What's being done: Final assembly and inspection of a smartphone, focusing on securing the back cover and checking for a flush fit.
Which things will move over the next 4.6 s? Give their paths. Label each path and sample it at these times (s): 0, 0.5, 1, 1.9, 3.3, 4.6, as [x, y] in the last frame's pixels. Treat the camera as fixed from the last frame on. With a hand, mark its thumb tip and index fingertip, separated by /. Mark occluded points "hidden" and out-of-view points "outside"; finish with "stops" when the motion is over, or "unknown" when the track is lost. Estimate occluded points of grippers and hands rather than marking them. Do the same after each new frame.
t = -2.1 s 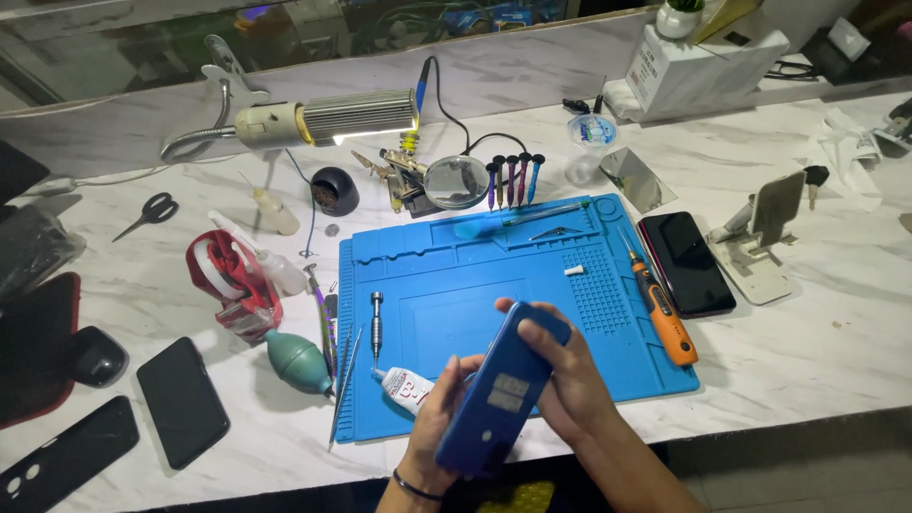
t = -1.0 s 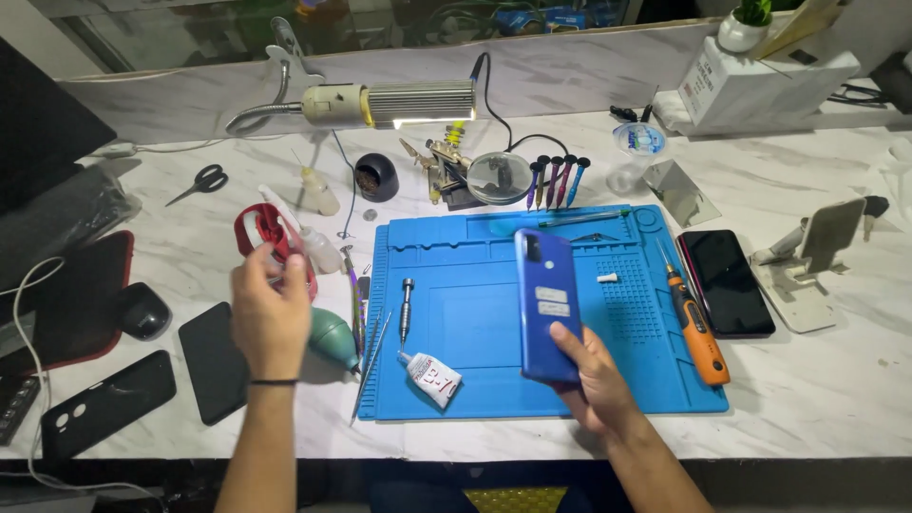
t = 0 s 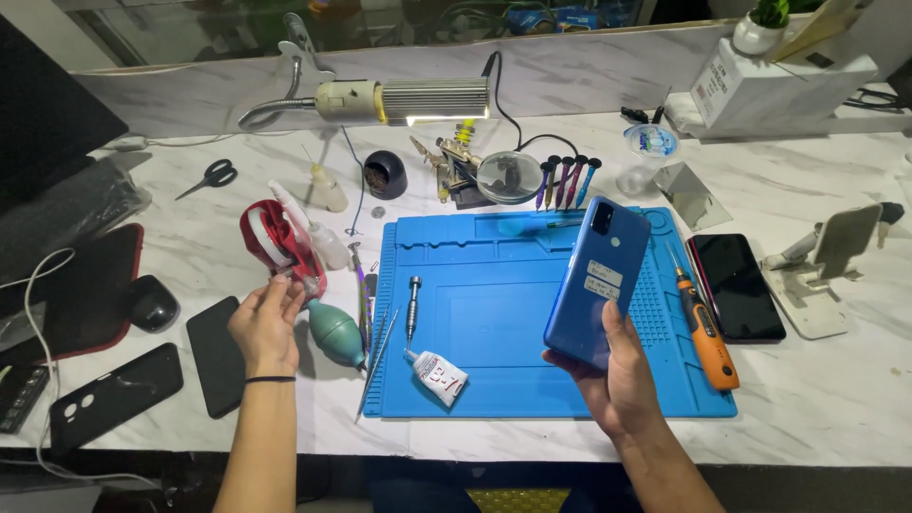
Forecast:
blue smartphone with white labels: [597, 282] [595, 279] [598, 281] [591, 282] [572, 298] [541, 349]
green rubber air blower: [335, 333] [320, 358] [322, 357] [319, 369] stops
left hand: [283, 279]/[282, 287] [264, 282]/[291, 283] [261, 283]/[281, 291] [282, 287]/[277, 275] [282, 296]/[284, 264] [517, 339]/[455, 266]
right hand: [612, 302]/[593, 282] [612, 298]/[588, 283] [616, 300]/[592, 285] [606, 301]/[583, 289] [603, 322]/[562, 294] [630, 348]/[536, 342]

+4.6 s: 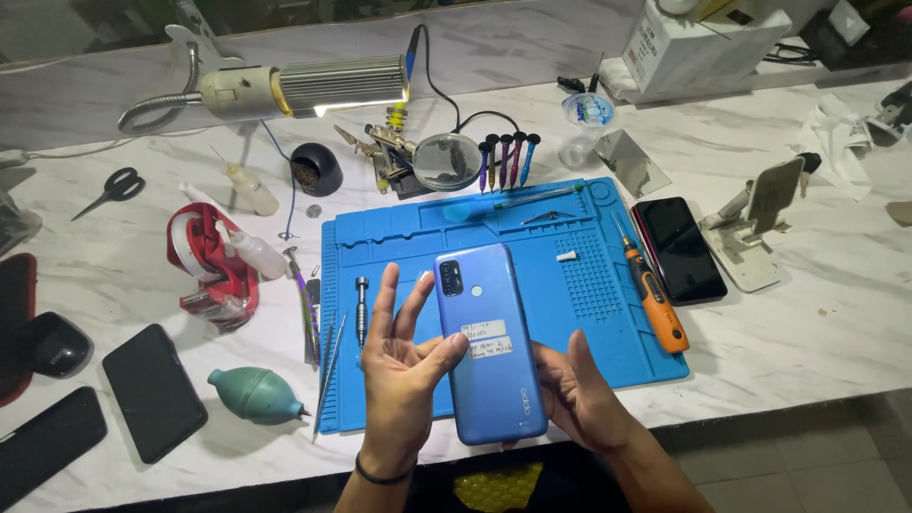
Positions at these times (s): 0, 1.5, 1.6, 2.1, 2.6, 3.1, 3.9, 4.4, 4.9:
blue smartphone with white labels: [490, 343] [531, 303] [532, 303] [521, 307] [521, 314] [519, 315] [529, 290] [516, 292] [510, 294]
strip of clear tape: [445, 336] [475, 349] [474, 351] [468, 381] [473, 371] [473, 365] [473, 354] stops
left hand: [462, 338]/[390, 267] [471, 415]/[399, 352] [474, 416]/[399, 357] [462, 396]/[371, 349] [475, 377]/[412, 288] [467, 351]/[380, 266] [456, 360]/[456, 352] [466, 346]/[473, 356] [460, 346]/[468, 360]
right hand: [578, 332]/[487, 334] [514, 348]/[515, 311] [507, 351]/[512, 310] [493, 359]/[508, 309] [493, 372]/[499, 328] [494, 367]/[498, 325] [527, 324]/[523, 291] [536, 321]/[508, 299] [533, 326]/[502, 301]

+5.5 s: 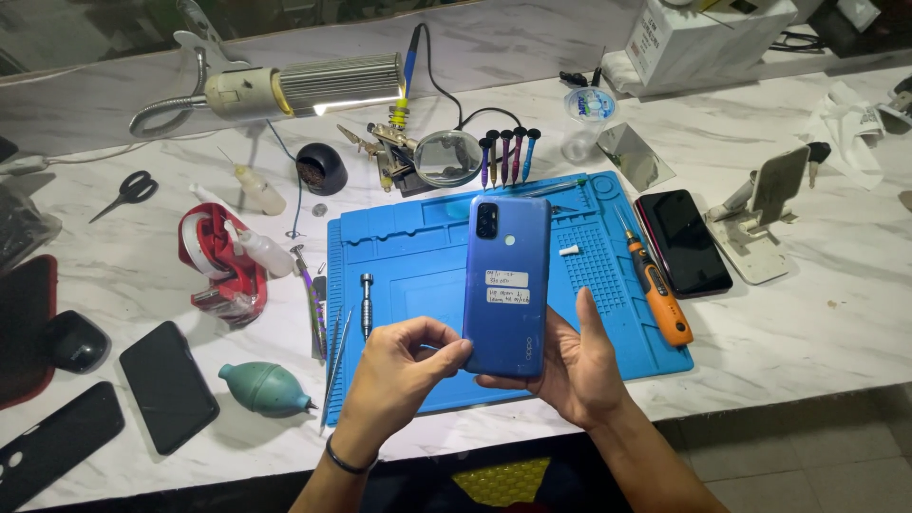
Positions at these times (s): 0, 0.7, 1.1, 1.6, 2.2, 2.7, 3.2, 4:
blue smartphone with white labels: [506, 285] [507, 295] [510, 293] [516, 314] [510, 317] [513, 295] [521, 295] [545, 294]
left hand: [470, 344]/[463, 355] [471, 336]/[469, 359] [469, 352]/[472, 360] [475, 381]/[476, 389] [511, 393]/[518, 381] [474, 348]/[450, 301] [463, 315]/[423, 251] [461, 347]/[412, 284]
right hand: [586, 290]/[497, 289] [498, 349]/[495, 303] [499, 353]/[498, 305] [509, 381]/[499, 334] [498, 381]/[481, 323] [522, 328]/[493, 303] [533, 311]/[508, 295] [542, 308]/[524, 287]

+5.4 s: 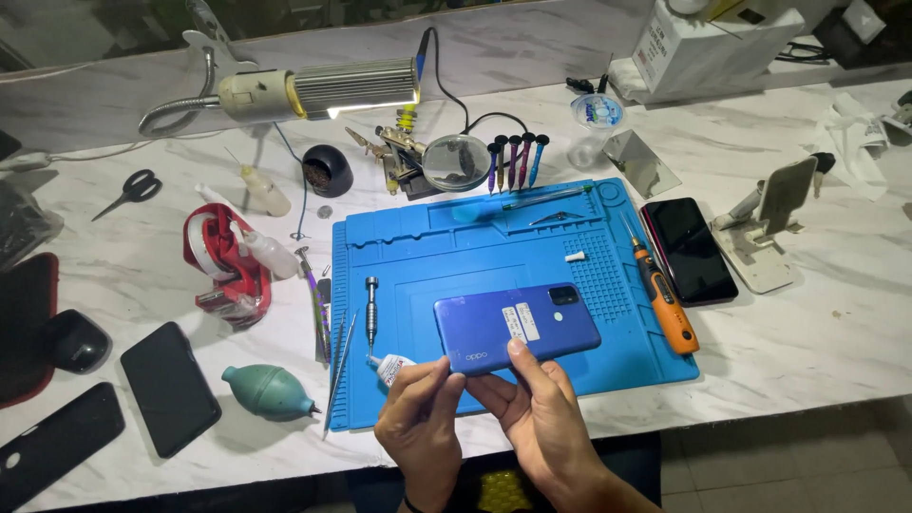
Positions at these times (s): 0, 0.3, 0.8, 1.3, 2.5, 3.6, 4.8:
blue smartphone with white labels: [517, 328] [513, 336] [491, 388] [472, 382] [514, 369] [512, 369] [505, 375]
left hand: [457, 377]/[448, 365] [361, 357]/[393, 367] [489, 376]/[497, 362] [464, 360]/[478, 337] [195, 283]/[205, 299] [207, 289]/[223, 290] [228, 296]/[224, 286]
right hand: [512, 339]/[497, 341] [508, 357]/[484, 341] [503, 412]/[484, 399] [586, 317]/[547, 330] [522, 315]/[538, 283] [519, 317]/[532, 288] [510, 321]/[523, 295]

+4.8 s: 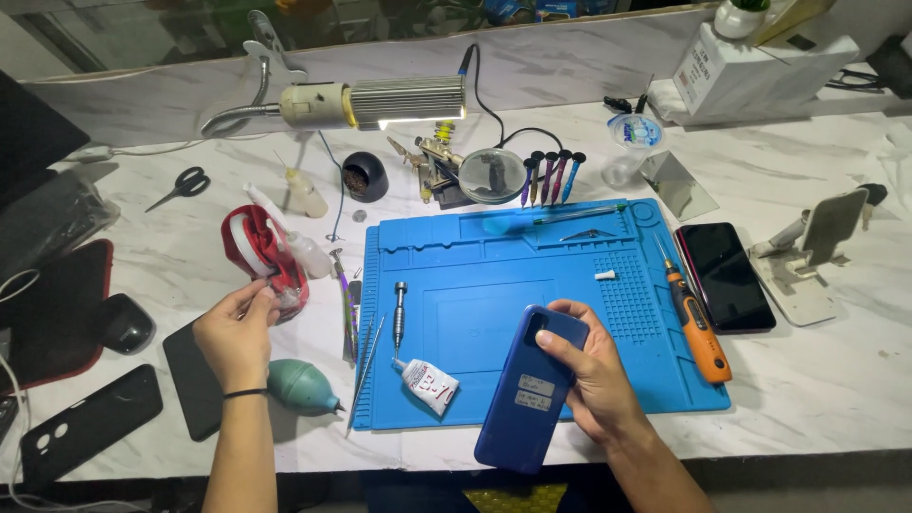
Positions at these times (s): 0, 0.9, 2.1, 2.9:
blue smartphone with white labels: [532, 389] [528, 404] [536, 420] [539, 410]
strip of clear tape: [274, 285] [511, 329] [525, 343] [525, 340]
left hand: [267, 291]/[265, 281] [487, 346]/[454, 299] [499, 376]/[456, 327] [513, 342]/[524, 351]
right hand: [540, 335]/[554, 310] [530, 350]/[545, 321] [537, 368]/[551, 334] [543, 361]/[558, 328]

